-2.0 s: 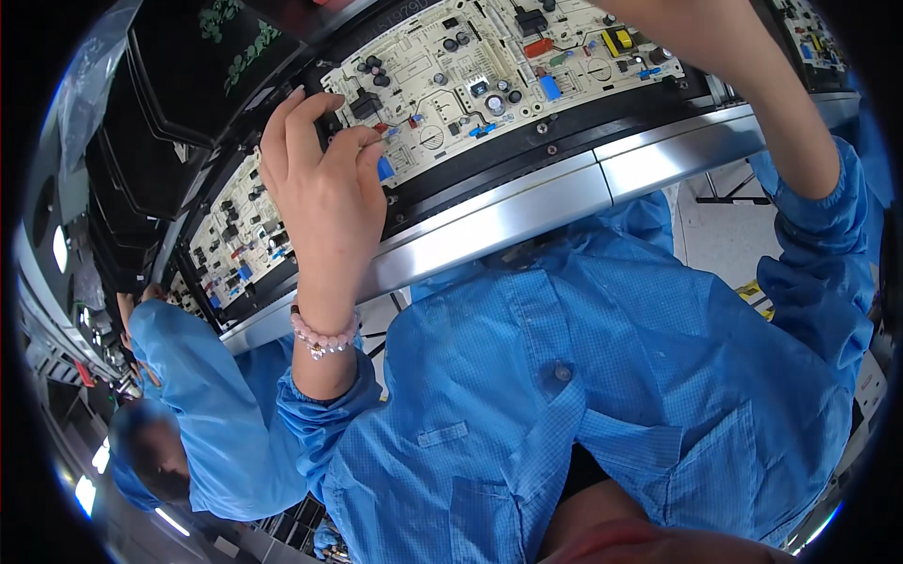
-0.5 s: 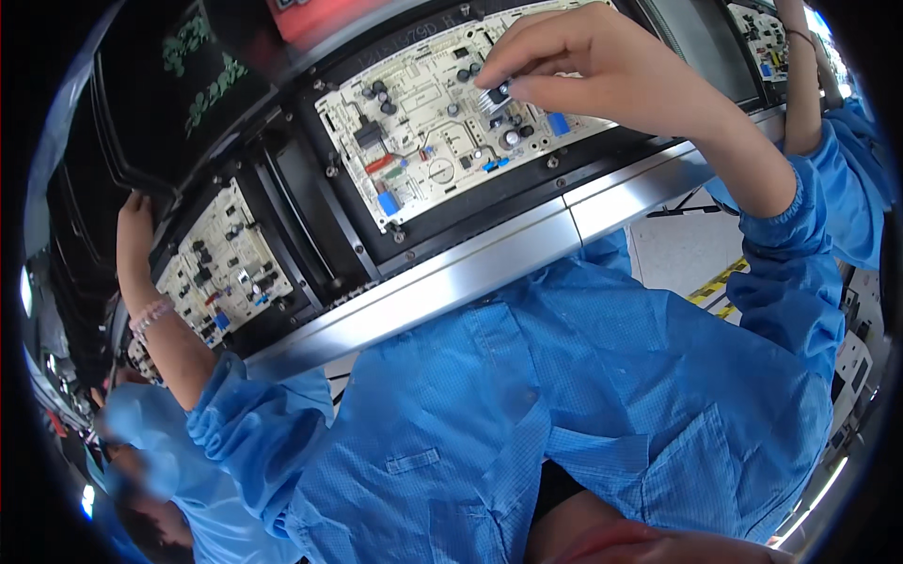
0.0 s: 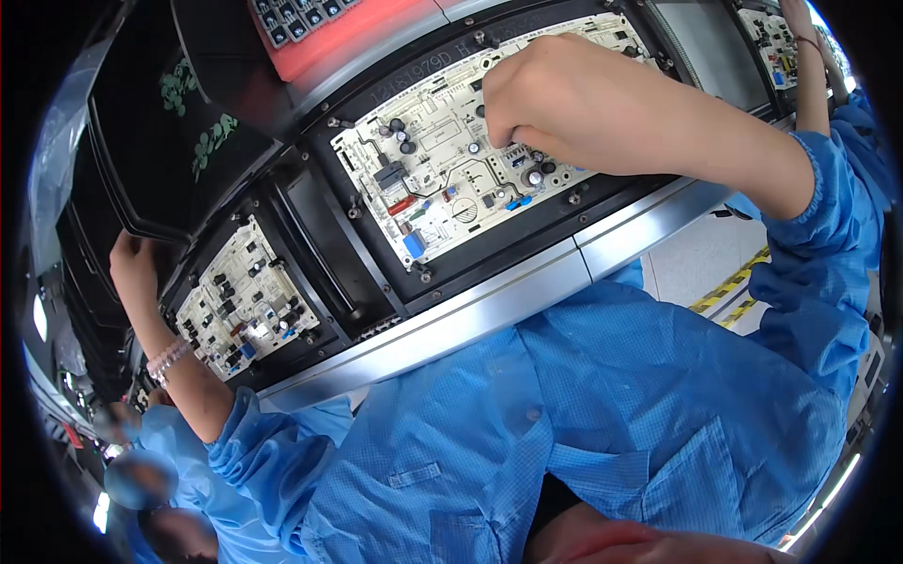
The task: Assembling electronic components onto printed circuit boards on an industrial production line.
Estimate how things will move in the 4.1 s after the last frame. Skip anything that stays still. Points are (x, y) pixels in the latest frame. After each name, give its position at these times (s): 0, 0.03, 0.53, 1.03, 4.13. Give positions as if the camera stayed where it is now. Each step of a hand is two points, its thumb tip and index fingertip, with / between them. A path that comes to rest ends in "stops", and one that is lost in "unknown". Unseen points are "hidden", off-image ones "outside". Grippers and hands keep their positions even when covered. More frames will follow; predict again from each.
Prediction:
white strip connector: hidden hidden (131, 280) (244, 263) hidden
left hand: (144, 236)/(138, 231) (143, 239)/(135, 232) (120, 278)/(112, 273) (234, 269)/(232, 233) (91, 228)/(94, 217)
right hand: (518, 125)/(504, 124) (518, 125)/(505, 123) (529, 118)/(522, 108) (507, 156)/(505, 146) unknown

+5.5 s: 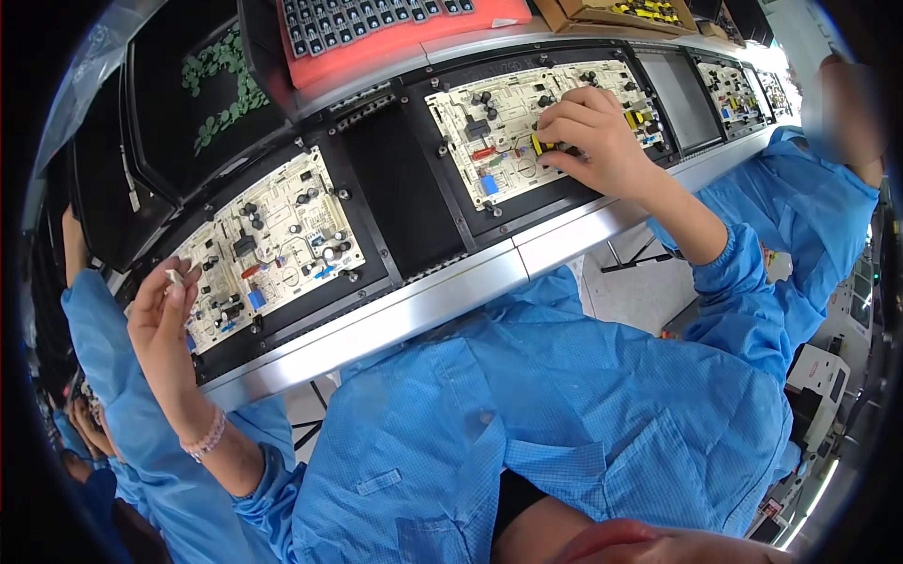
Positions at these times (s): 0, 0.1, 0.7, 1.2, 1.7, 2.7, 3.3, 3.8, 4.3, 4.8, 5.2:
white strip connector: (175, 278) (185, 289) (220, 294) (204, 297) (198, 301) (201, 309) (226, 285) (214, 263) (227, 247) (235, 235) (236, 237)
left hand: (174, 283)/(173, 260) (177, 295)/(179, 276) (206, 296)/(214, 294) (195, 303)/(205, 293) (191, 305)/(196, 300) (193, 311)/(198, 309) (218, 284)/(222, 292) (222, 260)/(223, 268) (222, 239)/(223, 247) (229, 242)/(226, 247) (194, 200)/(200, 211)
right hand: (549, 161)/(548, 140) (554, 159)/(547, 140) (562, 154)/(549, 137) (565, 156)/(553, 138) (566, 158)/(555, 141) (567, 157)/(553, 137) (424, 33)/(425, 12) (398, 28)/(394, 9) (392, 39)/(400, 21) (359, 51)/(374, 16) (353, 139)/(340, 117)

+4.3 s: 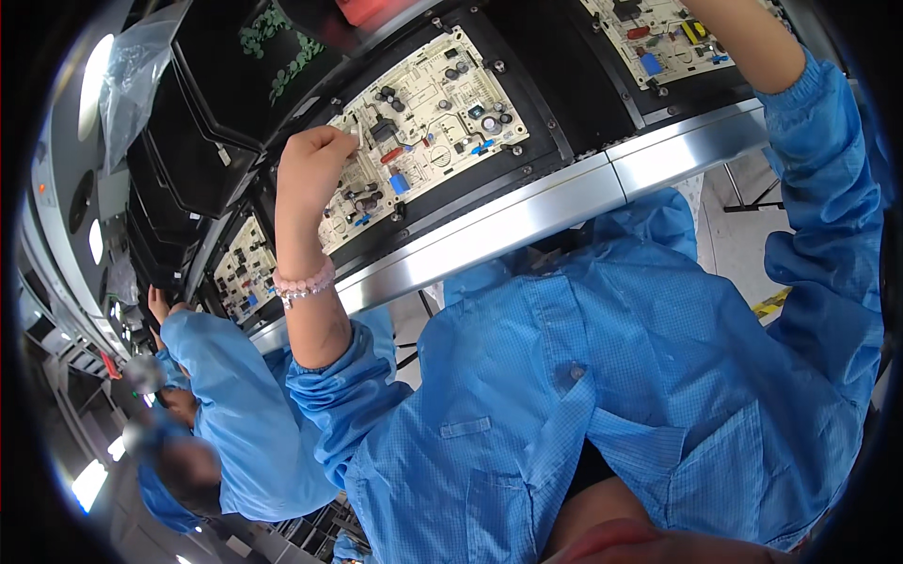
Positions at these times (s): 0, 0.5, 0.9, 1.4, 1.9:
white strip connector: (358, 137) (368, 121) stops
small black and silver heat-sink component: hidden hidden (485, 9) (498, 62) hidden
left hand: (349, 139)/(350, 149) (358, 140)/(355, 147) (314, 101)/(322, 112) (283, 76)/(282, 70) (278, 107)/(270, 105)
right hand: outside outside (501, 12)/outside (502, 57)/(480, 58) (506, 68)/(494, 70)

